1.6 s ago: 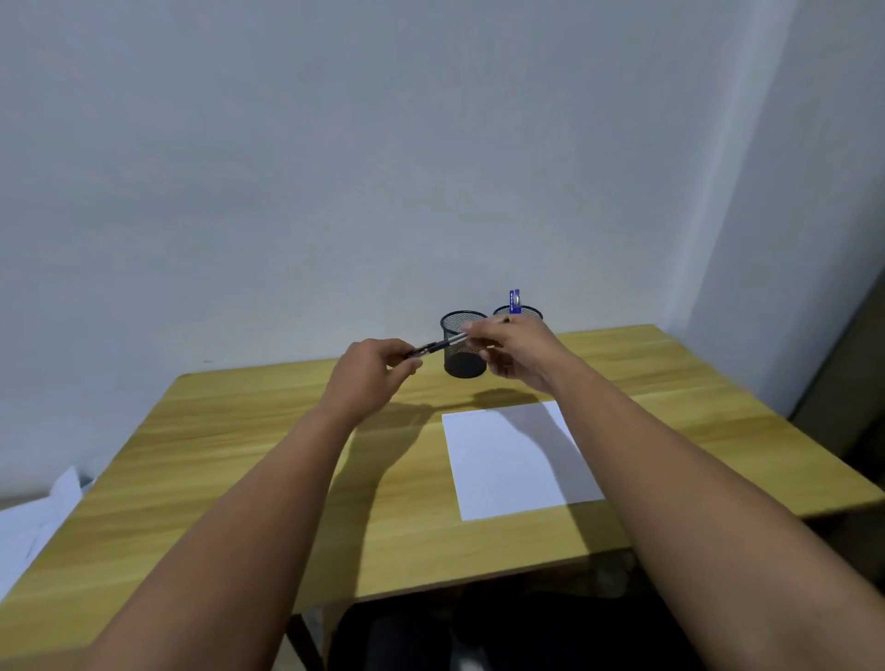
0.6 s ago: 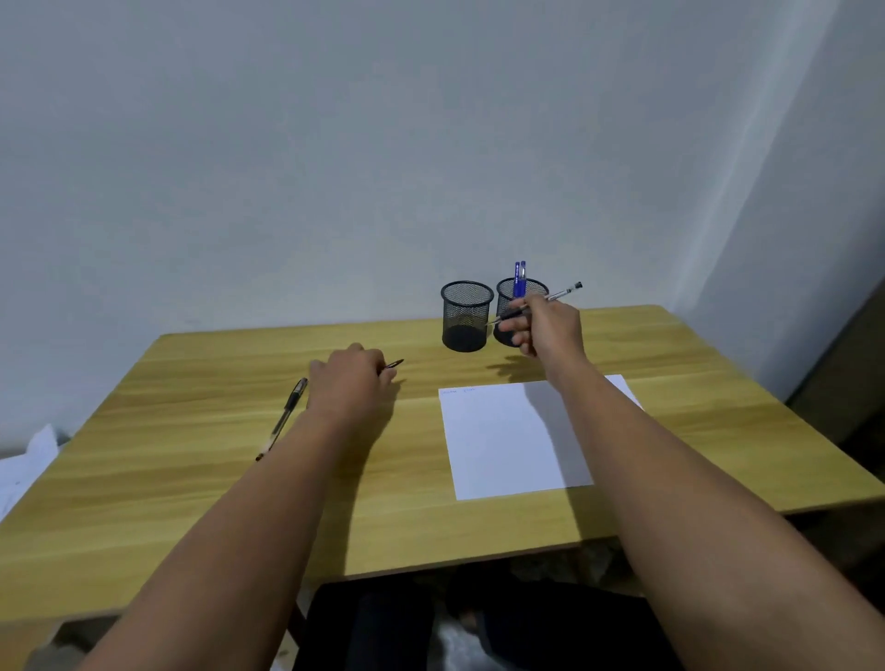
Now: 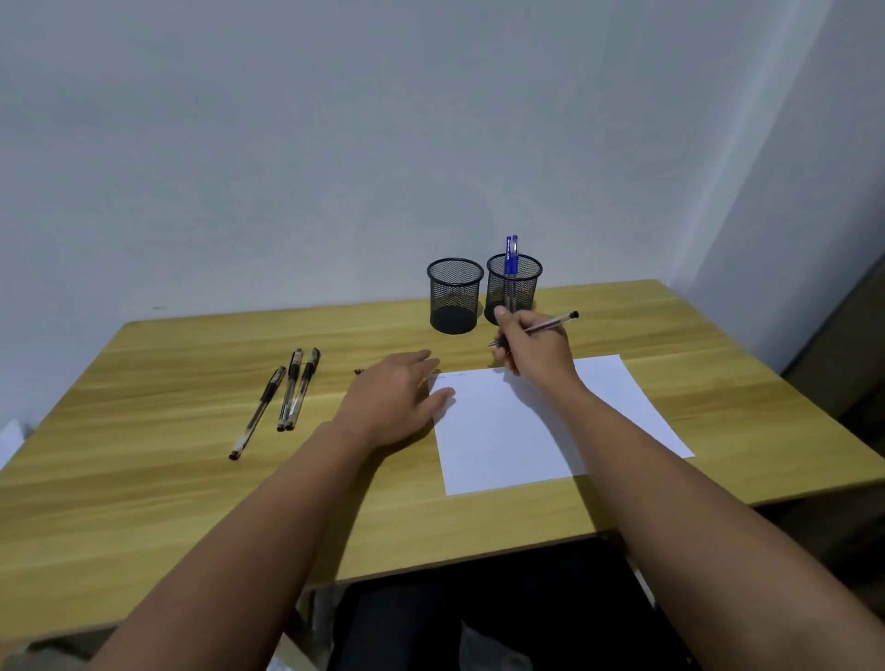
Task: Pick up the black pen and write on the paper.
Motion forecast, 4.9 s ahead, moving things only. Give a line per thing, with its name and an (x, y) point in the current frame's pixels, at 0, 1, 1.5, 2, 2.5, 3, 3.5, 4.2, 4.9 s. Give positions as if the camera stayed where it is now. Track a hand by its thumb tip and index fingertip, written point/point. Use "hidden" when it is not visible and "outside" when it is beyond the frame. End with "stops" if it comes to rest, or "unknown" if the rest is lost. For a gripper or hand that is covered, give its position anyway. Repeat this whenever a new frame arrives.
black gel pen: (535, 328) (517, 351) (526, 343) (513, 351) stops
right hand: (501, 312)/(502, 344) (476, 349)/(489, 373) (488, 329)/(496, 363) (476, 349)/(489, 374) (479, 350)/(492, 375) (488, 349)/(502, 374) (485, 353)/(494, 376) (491, 352)/(503, 375) (494, 353)/(506, 374)

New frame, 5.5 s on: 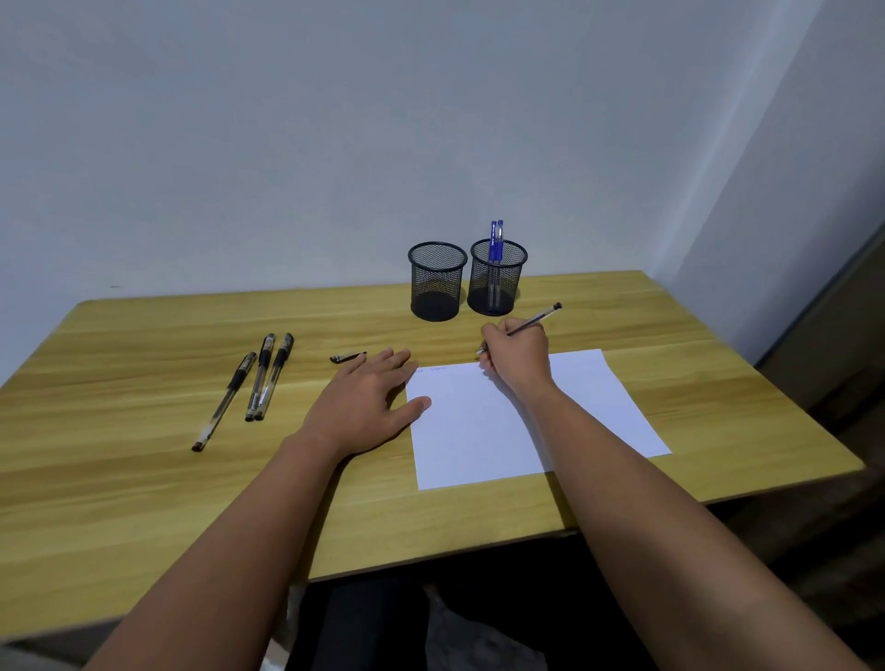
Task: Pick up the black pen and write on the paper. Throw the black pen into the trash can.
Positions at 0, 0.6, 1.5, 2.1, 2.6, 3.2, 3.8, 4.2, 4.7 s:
black gel pen: (519, 328) (476, 315) (438, 322) (456, 335) (586, 318) outside hidden hidden hidden
pen cap with black clip: (347, 357) (346, 357) (382, 326) (419, 320) (573, 287) outside hidden hidden hidden
left hand: (424, 398)/(416, 355) (341, 358)/(336, 354) (370, 323)/(378, 318) (405, 309)/(414, 311) (528, 321)/(515, 290) (848, 466)/(803, 449) (866, 465)/(819, 422) (859, 469)/(803, 424) (702, 363)/(674, 329)
right hand: (491, 336)/(499, 348) (457, 304)/(447, 312) (430, 322)/(428, 322) (459, 339)/(455, 339) (585, 338)/(590, 346) outside (872, 592)/(872, 604) outside (813, 362)/(803, 369)

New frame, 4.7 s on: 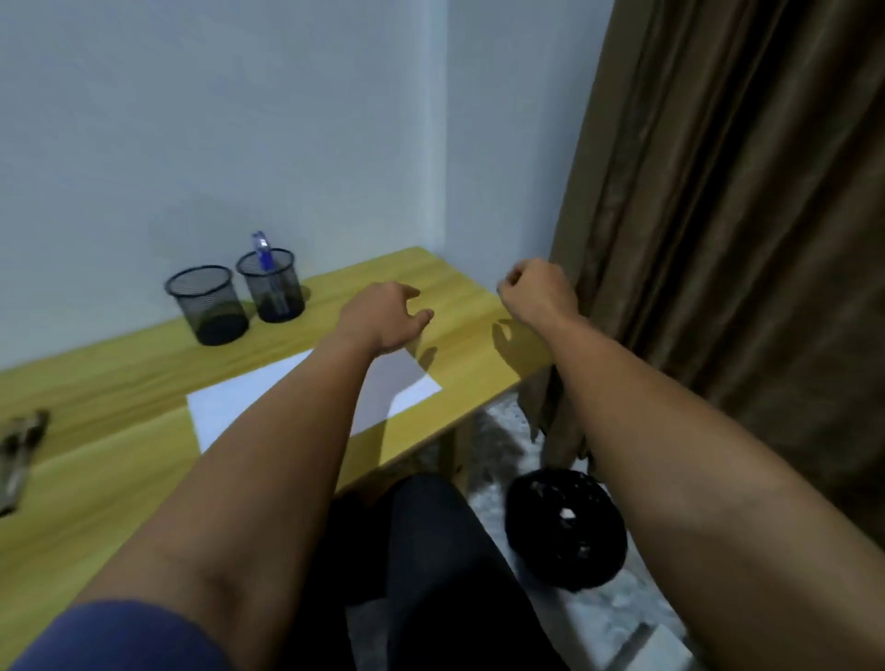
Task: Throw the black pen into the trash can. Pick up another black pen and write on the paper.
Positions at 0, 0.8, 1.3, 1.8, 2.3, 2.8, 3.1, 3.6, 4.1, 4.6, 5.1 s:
black gel pen: (25, 457) (25, 457) (39, 445) (81, 364) (193, 300) (300, 262) (292, 308) (276, 341) (293, 329) (294, 337) (290, 338)
pen cap with black clip: hidden hidden hidden (35, 386) (76, 397) (113, 406) (131, 402) (109, 411) stops
left hand: (432, 310)/(415, 290) outside outside (28, 388)/(39, 380) (171, 339)/(172, 357) (114, 403)/(108, 424) (125, 407)/(120, 404) (222, 414)/(209, 389) (221, 413)/(212, 394) (221, 415)/(204, 384) (220, 416)/(201, 385)
right hand: (506, 287)/(506, 293) (33, 417)/(54, 419) (33, 431)/(57, 420) (95, 356)/(103, 362) (185, 299)/(180, 323) (293, 262)/(282, 280) (263, 316)/(266, 328) (240, 342)/(262, 363) (264, 333)/(282, 349) (269, 344)/(293, 363) (277, 352)/(293, 364)

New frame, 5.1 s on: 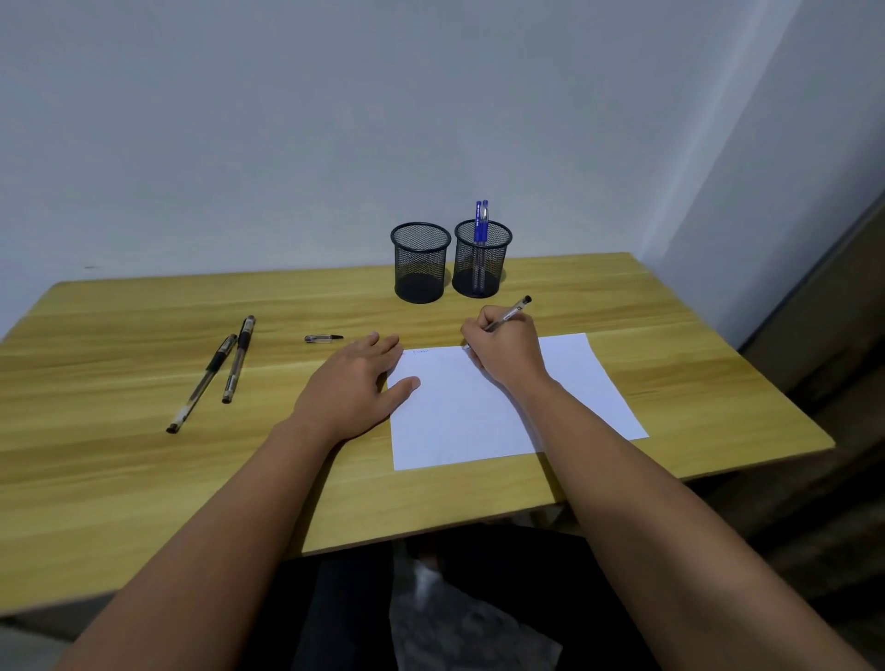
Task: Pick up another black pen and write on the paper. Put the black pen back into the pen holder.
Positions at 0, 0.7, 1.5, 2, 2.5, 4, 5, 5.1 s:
black gel pen: (498, 322) (502, 321) (501, 322) (504, 319) (506, 318) (503, 262) (397, 306) (396, 306)
pen cap with black clip: (322, 338) (322, 338) (322, 338) (322, 338) (322, 338) (322, 338) (341, 311) (346, 310)
left hand: (413, 379)/(399, 340) (412, 379)/(400, 340) (413, 379)/(401, 339) (413, 379)/(401, 340) (412, 378)/(401, 340) (345, 326)/(340, 303) (329, 315)/(337, 313) (335, 313)/(342, 312)
right hand: (472, 330)/(486, 348) (476, 323)/(491, 346) (480, 325)/(494, 348) (480, 327)/(497, 344) (487, 326)/(501, 340) (463, 238)/(473, 268) (390, 305)/(390, 308) (390, 305)/(391, 307)

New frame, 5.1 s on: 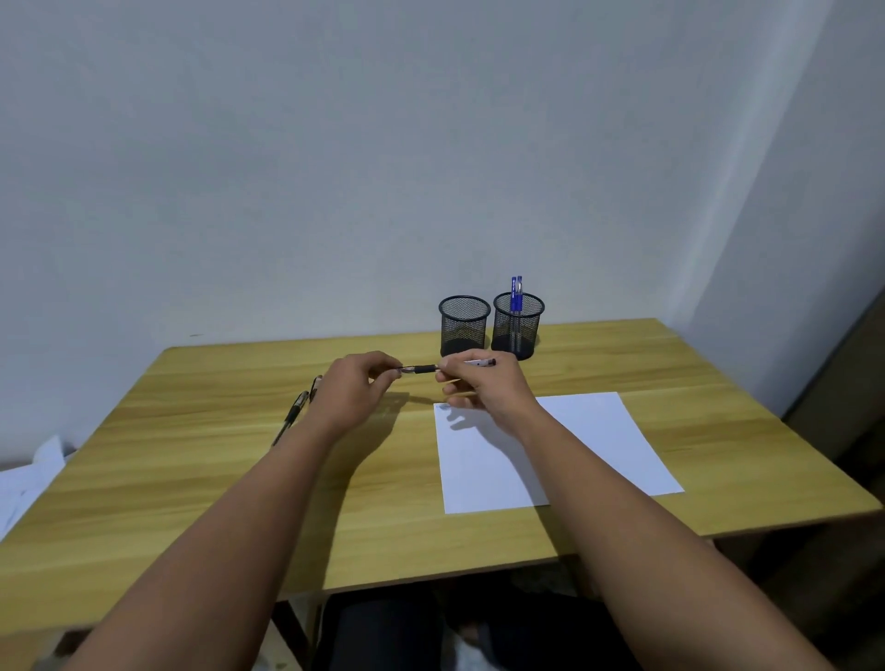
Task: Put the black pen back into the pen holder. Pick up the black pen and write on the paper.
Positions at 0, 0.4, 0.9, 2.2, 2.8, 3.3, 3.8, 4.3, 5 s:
black gel pen: (448, 367) (456, 368) (483, 358) (465, 315) stops
black gel pen: (314, 387) (314, 387) (314, 387) (314, 387) (303, 409) (332, 395) (429, 325) (479, 329) (568, 341)
pen cap with black clip: (404, 369) (420, 350) (454, 339) hidden hidden hidden hidden hidden hidden
pen cap with black clip: hidden hidden hidden hidden hidden hidden (385, 341) (380, 368) (375, 399)
left hand: (395, 372)/(400, 371) (408, 343)/(412, 344) (446, 324)/(451, 329) (415, 323)/(407, 315) (297, 398)/(289, 391) (293, 387)/(289, 359) (395, 345)/(396, 345) (447, 349)/(444, 377) (375, 401)/(363, 399)
right hand: (441, 366)/(441, 367) (465, 373)/(459, 374) (490, 367)/(487, 366) (451, 282)/(445, 275) (294, 403)/(320, 409) (333, 392)/(347, 399) (426, 312)/(423, 325) (470, 325)/(462, 340) (557, 337)/(543, 344)

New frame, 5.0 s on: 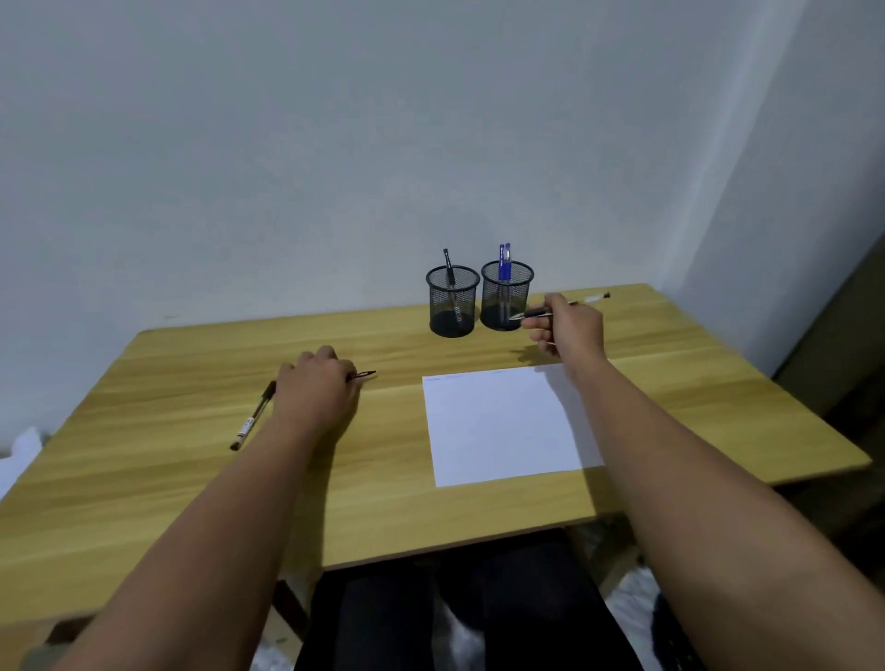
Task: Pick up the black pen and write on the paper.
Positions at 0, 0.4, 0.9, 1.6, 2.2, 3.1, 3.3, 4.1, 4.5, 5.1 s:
black gel pen: (559, 307) (577, 326) (557, 349) (551, 352) (548, 353) (554, 352) stops
left hand: (362, 377)/(350, 376) (435, 382)/(428, 360) (451, 410)/(438, 375) stops
right hand: (546, 304)/(532, 313) (544, 317)/(547, 336) (520, 343)/(535, 363) (516, 351)/(530, 373) (510, 354)/(528, 374) (524, 353)/(536, 375) (523, 352)/(535, 375) (528, 358)/(543, 377) (532, 354)/(545, 374) (536, 358)/(548, 372)

